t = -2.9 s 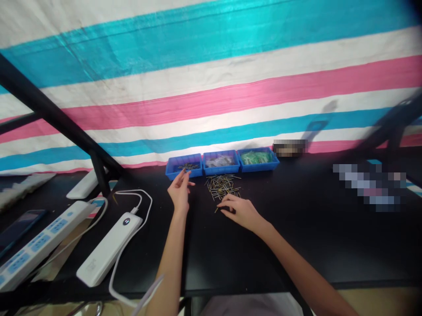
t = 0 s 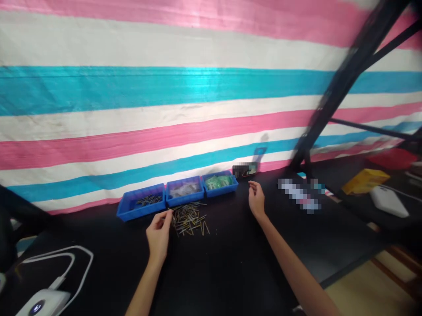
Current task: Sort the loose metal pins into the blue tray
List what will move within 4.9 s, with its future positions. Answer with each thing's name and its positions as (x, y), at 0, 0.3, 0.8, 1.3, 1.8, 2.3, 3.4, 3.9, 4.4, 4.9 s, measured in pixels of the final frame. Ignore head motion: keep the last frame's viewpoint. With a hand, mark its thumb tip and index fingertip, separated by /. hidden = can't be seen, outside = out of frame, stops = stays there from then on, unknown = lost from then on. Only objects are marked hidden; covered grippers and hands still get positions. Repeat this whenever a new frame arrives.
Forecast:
thin metal pin: hidden hidden hidden hidden hidden hidden (190, 218) (190, 216) (144, 205) hidden
left hand: (172, 213)/(171, 212) (172, 212)/(170, 211) (172, 211)/(170, 211) (174, 211)/(171, 210) (175, 211)/(171, 210) (175, 210)/(172, 210) (189, 218)/(189, 219) (186, 218)/(185, 217) (148, 210)/(144, 204) (157, 210)/(154, 201)
right hand: (252, 188)/(249, 182) (244, 181)/(242, 174) (243, 181)/(243, 173) (244, 179)/(244, 174) (244, 180)/(242, 177) (246, 174)/(245, 171) (190, 222)/(190, 222) (196, 216)/(197, 219) (193, 231)/(194, 232) (195, 227)/(196, 219)

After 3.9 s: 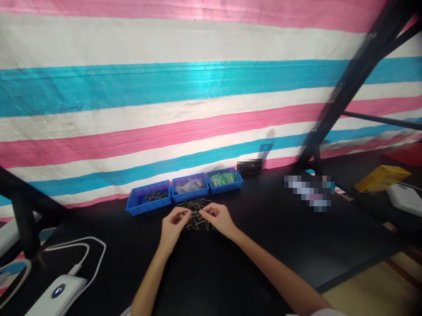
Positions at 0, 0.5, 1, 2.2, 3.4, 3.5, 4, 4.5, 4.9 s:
thin metal pin: (194, 212) (150, 200) hidden hidden hidden hidden hidden hidden hidden
thin metal pin: hidden hidden hidden (199, 217) (199, 219) (198, 218) (195, 214) (154, 199) hidden
left hand: (191, 214)/(190, 212) (154, 205)/(151, 200) (163, 205)/(160, 197) (197, 220)/(199, 219) (199, 217)/(198, 216) (199, 217)/(198, 216) (193, 216)/(192, 214) (158, 205)/(154, 197) (168, 211)/(169, 209)
right hand: (201, 212)/(202, 215) (198, 226)/(199, 227) (200, 222)/(201, 215) (202, 218)/(201, 215) (197, 224)/(197, 225) (198, 223)/(197, 223) (202, 215)/(201, 216) (203, 221)/(203, 220) (202, 234)/(201, 216)

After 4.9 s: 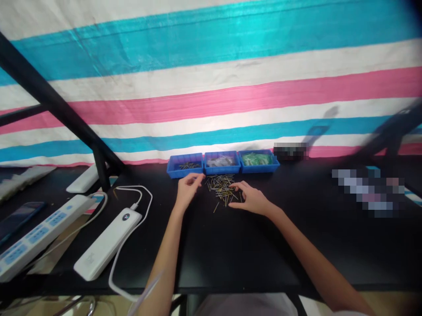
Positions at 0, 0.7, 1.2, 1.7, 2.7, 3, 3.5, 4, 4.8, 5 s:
left hand: (203, 178)/(204, 176) (227, 201)/(221, 202) (228, 195)/(225, 195) (224, 191)/(216, 197) (227, 195)/(221, 197) (230, 198)/(224, 201) (231, 199)/(228, 201) (232, 200)/(229, 198) (233, 195)/(232, 194) (236, 199)/(235, 198)
right hand: (232, 204)/(231, 189) (235, 193)/(234, 190) stops

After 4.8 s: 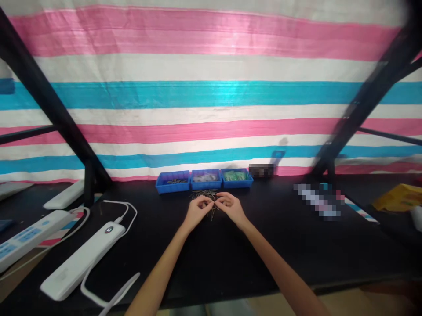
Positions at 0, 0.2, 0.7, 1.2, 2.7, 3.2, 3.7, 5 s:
thin metal pin: (214, 202) (215, 203) (167, 184) hidden hidden hidden hidden hidden
thin metal pin: hidden hidden hidden hidden (211, 209) (213, 203) (213, 202) (176, 187)
left hand: (214, 203)/(213, 204) (215, 206)/(216, 207) (169, 184)/(168, 182) (178, 184)/(169, 176) (209, 208)/(208, 204) (211, 205)/(211, 202) (212, 205)/(212, 203) (178, 187)/(176, 185)
right hand: (216, 203)/(216, 196) (217, 201)/(217, 196) (213, 209)/(212, 203) (215, 211)/(212, 208) (218, 210)/(213, 201) (216, 204)/(215, 199) stops

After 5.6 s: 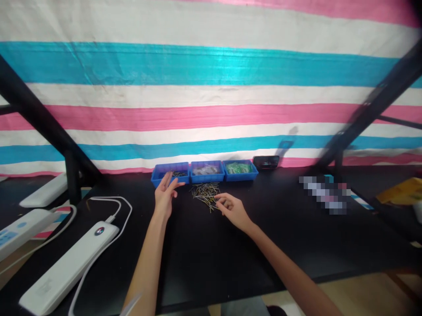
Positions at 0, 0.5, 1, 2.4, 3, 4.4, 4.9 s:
thin metal pin: hidden hidden (216, 204) (216, 199) (214, 193) (182, 182) hidden
left hand: (179, 180)/(172, 170) (193, 187)/(196, 193) (214, 204)/(213, 210) (217, 198)/(216, 196) (216, 193)/(216, 194) (184, 185)/(183, 181) (185, 182)/(178, 171)
right hand: (218, 204)/(215, 199) (217, 213)/(217, 202) (220, 207)/(220, 207) (218, 204)/(217, 200) (220, 200)/(218, 197) (221, 203)/(218, 202) (219, 206)/(215, 206)

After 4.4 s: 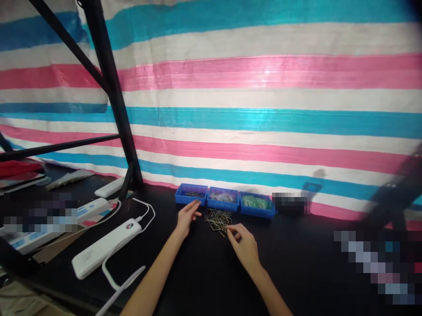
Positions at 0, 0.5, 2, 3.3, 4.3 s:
thin metal pin: hidden hidden (228, 233) (228, 227) (205, 203)
left hand: (200, 204)/(199, 201) (201, 201)/(197, 191) (226, 234)/(229, 235) (229, 227)/(229, 227) (206, 202)/(204, 201)
right hand: (229, 230)/(226, 230) (227, 234)/(223, 233) (229, 235)/(228, 232) (225, 232)/(224, 233) (234, 222)/(232, 225)

